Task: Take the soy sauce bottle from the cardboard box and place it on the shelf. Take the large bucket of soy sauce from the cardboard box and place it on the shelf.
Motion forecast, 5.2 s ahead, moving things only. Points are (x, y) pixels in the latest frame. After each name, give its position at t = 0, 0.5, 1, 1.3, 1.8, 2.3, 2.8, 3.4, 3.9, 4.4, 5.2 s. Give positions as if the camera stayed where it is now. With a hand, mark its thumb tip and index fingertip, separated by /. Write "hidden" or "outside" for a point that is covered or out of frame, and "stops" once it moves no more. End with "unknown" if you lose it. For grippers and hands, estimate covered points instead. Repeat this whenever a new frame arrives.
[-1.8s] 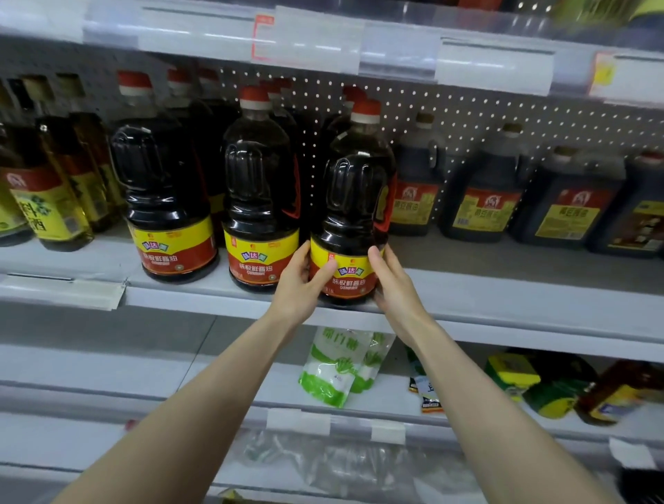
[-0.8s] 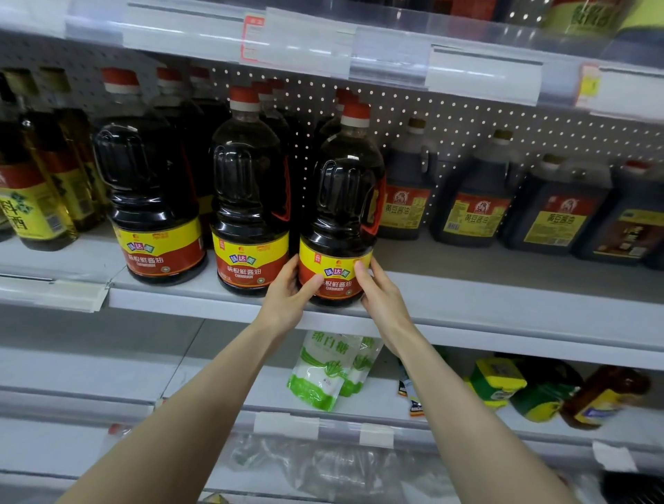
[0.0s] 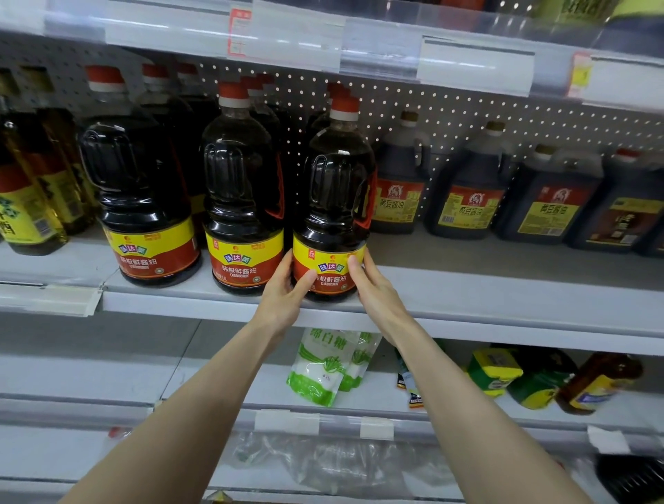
soy sauce jug with gold cap: hidden hidden outside outside outside outside outside outside (559, 351) (477, 241) (446, 227)
left hand: (315, 272)/(306, 244) (315, 271)/(305, 245) (324, 308)/(308, 287) (357, 395)/(345, 373) outside outside outside outside/(382, 478) (535, 385)/(479, 305) (467, 267)/(424, 224) (426, 238)/(409, 220)
right hand: (349, 250)/(359, 240) (345, 250)/(358, 241) (377, 305)/(381, 291) (406, 393)/(405, 384) outside outside outside (429, 465)/outside (561, 256)/(583, 295) (490, 182)/(496, 184) (464, 222)/(468, 212)

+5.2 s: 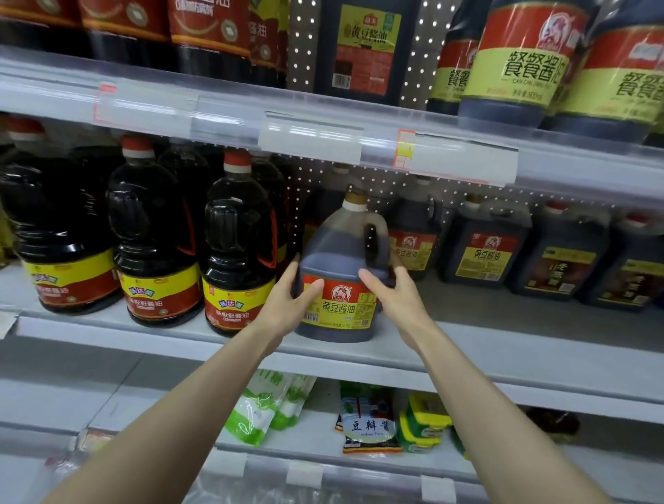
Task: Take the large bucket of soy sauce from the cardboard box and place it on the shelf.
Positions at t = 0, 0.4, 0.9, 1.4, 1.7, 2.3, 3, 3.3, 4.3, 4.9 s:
soy sauce jug with gold cap: (342, 270) (343, 267) (340, 246) (337, 236) (335, 234) (335, 231) (324, 239) stops
left hand: (322, 280)/(315, 261) (309, 281)/(310, 263) (310, 265)/(304, 245) (311, 249)/(295, 234) (310, 247)/(293, 232) (319, 264)/(310, 248) (260, 461)/(260, 448) outside outside outside
right hand: (357, 267)/(375, 256) (360, 283)/(360, 275) (355, 262)/(366, 253) (351, 251)/(365, 244) (350, 248)/(364, 240) (351, 264)/(363, 252) (304, 452)/(302, 455) outside outside outside

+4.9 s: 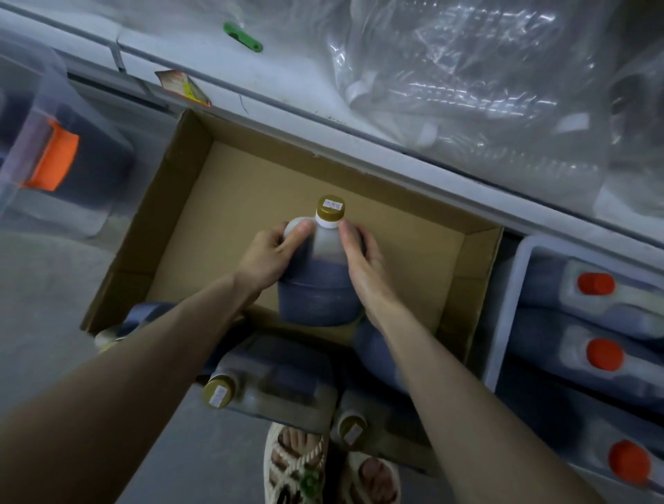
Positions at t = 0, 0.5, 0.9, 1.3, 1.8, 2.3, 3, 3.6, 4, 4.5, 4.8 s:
soy sauce jug with gold cap: (320, 268) (448, 280) hidden hidden hidden hidden hidden hidden hidden hidden hidden
left hand: (307, 218)/(311, 236) (386, 107)/(325, 219) unknown
right hand: (341, 220)/(344, 220) (440, 124)/(416, 155) unknown

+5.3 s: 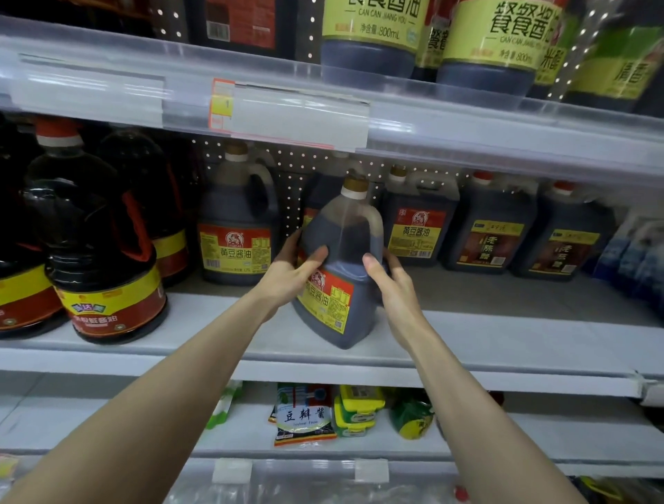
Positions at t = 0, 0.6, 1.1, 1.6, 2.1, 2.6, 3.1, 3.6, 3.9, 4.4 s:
soy sauce jug with gold cap: (340, 266) (342, 263) (341, 262) (340, 250) (337, 239) (339, 229) stops
left hand: (325, 246)/(307, 226) (337, 259)/(298, 255) (329, 262)/(301, 245) (326, 251)/(298, 231) (326, 241)/(299, 222) (327, 231)/(299, 214) stops
right hand: (360, 256)/(366, 246) (377, 245)/(379, 240) (372, 266)/(379, 263) (373, 254)/(375, 250) (370, 238)/(374, 234) (367, 229)/(370, 225) stops

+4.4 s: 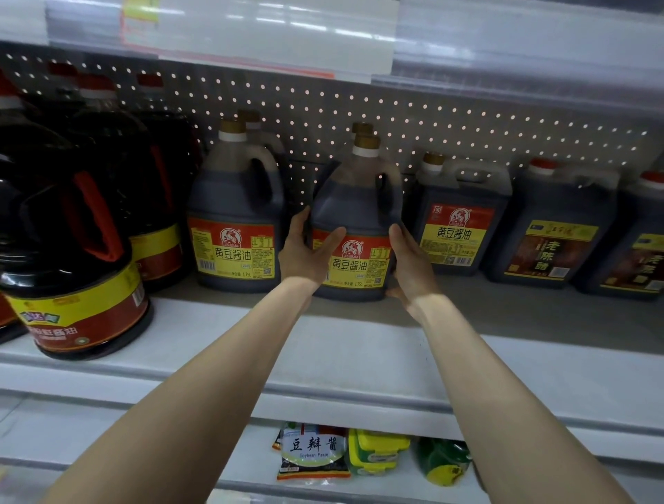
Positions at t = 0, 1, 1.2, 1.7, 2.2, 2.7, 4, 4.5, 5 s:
left hand: (340, 226)/(310, 206) (301, 328)/(284, 303) (257, 414)/(249, 383) outside outside outside outside outside outside/(34, 500)
right hand: (392, 225)/(392, 222) (352, 313)/(362, 299) (320, 394)/(325, 378) outside outside outside outside outside (68, 462)/(108, 498)

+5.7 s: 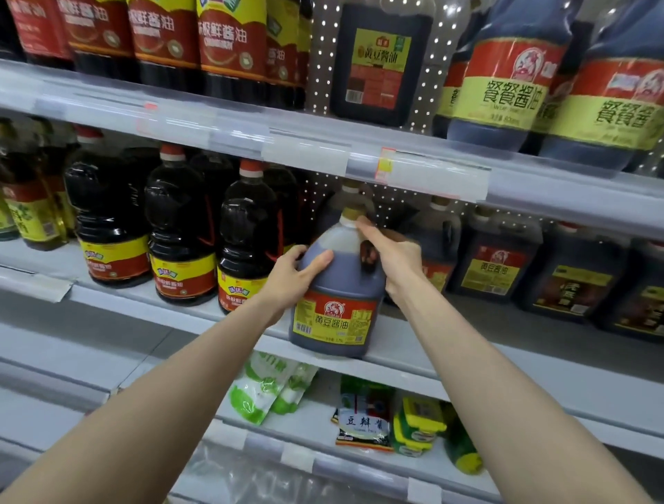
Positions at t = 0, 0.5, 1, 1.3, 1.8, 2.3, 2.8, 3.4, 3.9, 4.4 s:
soy sauce jug with gold cap: (338, 288) (332, 272) (335, 270) (337, 272) (331, 269) (331, 268) (331, 266) (330, 265) (331, 264) (328, 260)
left hand: (332, 250)/(320, 249) (320, 250)/(314, 249) (314, 286)/(312, 277) (313, 293)/(314, 280) (306, 291)/(308, 271) (306, 294)/(305, 275) (305, 292)/(308, 274) (305, 292)/(306, 275) (306, 290)/(306, 273) (298, 301)/(291, 283)
right hand: (355, 216)/(363, 233) (353, 221)/(355, 226) (353, 290)/(355, 284) (351, 295)/(357, 286) (349, 291)/(362, 278) (343, 296)/(354, 283) (346, 294)/(359, 280) (346, 294)/(359, 280) (344, 292)/(358, 280) (338, 310)/(352, 295)

